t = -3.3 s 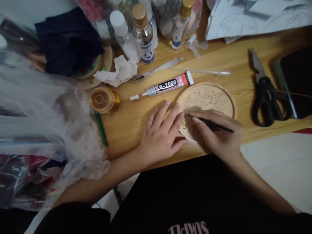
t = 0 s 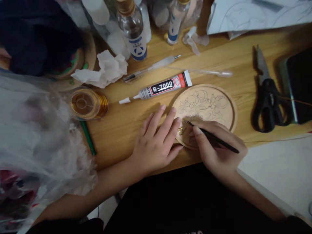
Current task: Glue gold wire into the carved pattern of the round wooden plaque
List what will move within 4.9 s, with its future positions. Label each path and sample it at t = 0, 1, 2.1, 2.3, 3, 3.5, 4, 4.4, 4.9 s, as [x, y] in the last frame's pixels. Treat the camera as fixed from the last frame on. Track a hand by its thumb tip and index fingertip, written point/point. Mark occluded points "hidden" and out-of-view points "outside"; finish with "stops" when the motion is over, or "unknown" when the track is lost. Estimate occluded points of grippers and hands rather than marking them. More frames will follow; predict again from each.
black tweezers: [214, 137] [210, 138] [207, 141] stops

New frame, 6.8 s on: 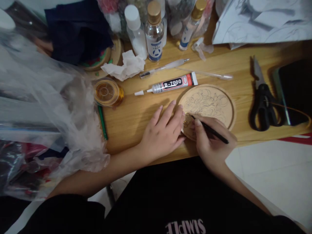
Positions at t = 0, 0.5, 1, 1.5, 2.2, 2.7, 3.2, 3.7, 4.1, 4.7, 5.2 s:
black tweezers: [209, 129] [208, 129] [211, 129] [213, 128] [206, 130] [205, 138] [202, 137] stops
right hand: [196, 123]/[194, 119] [196, 123]/[195, 118] [197, 123]/[198, 117] [198, 122]/[202, 113] [193, 126]/[197, 115] [195, 134]/[192, 122] [191, 133]/[190, 124] [191, 132]/[190, 123] stops

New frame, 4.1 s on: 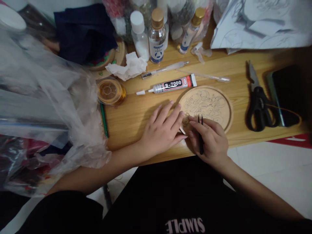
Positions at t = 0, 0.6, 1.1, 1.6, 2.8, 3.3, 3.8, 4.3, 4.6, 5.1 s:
black tweezers: [201, 135] [200, 135] [200, 135] [200, 135] [200, 134] [229, 130] [210, 123] [209, 125] stops
right hand: [189, 131]/[189, 122] [189, 130]/[190, 124] [189, 130]/[190, 124] [189, 130]/[190, 123] [189, 131]/[189, 121] [208, 121]/[204, 110] [193, 125]/[194, 114] stops

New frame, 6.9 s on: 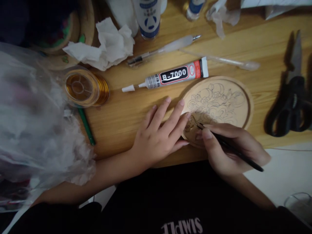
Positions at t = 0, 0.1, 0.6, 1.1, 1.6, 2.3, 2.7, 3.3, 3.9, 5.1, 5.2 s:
black tweezers: [230, 148] [234, 148] [218, 139] [219, 138] [220, 137] [221, 139] [221, 140] [223, 145] [221, 139] [226, 138] [227, 139]
right hand: [200, 134]/[205, 128] [202, 134]/[206, 129] [198, 129]/[196, 121] [197, 130]/[196, 122] [197, 131]/[198, 122] [199, 131]/[198, 122] [199, 132]/[198, 125] [197, 137]/[199, 132] [199, 131]/[198, 122] [200, 129]/[199, 124] [201, 130]/[200, 126]

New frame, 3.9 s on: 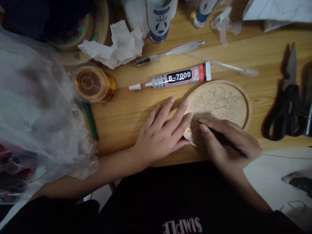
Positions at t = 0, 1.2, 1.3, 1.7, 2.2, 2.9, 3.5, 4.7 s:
black tweezers: [222, 138] [227, 137] [228, 138] [235, 143] [250, 162] [248, 183] [243, 184] [243, 173]
strand of gold wire: [196, 119] [196, 120] [196, 121] [196, 123] [198, 125] [196, 128] [198, 133] [198, 133]
right hand: [201, 130]/[200, 122] [202, 129]/[202, 124] [202, 130]/[202, 126] [206, 138]/[208, 133] [213, 152]/[220, 146] [223, 173]/[221, 162] [218, 176]/[216, 172] [203, 165]/[212, 180]

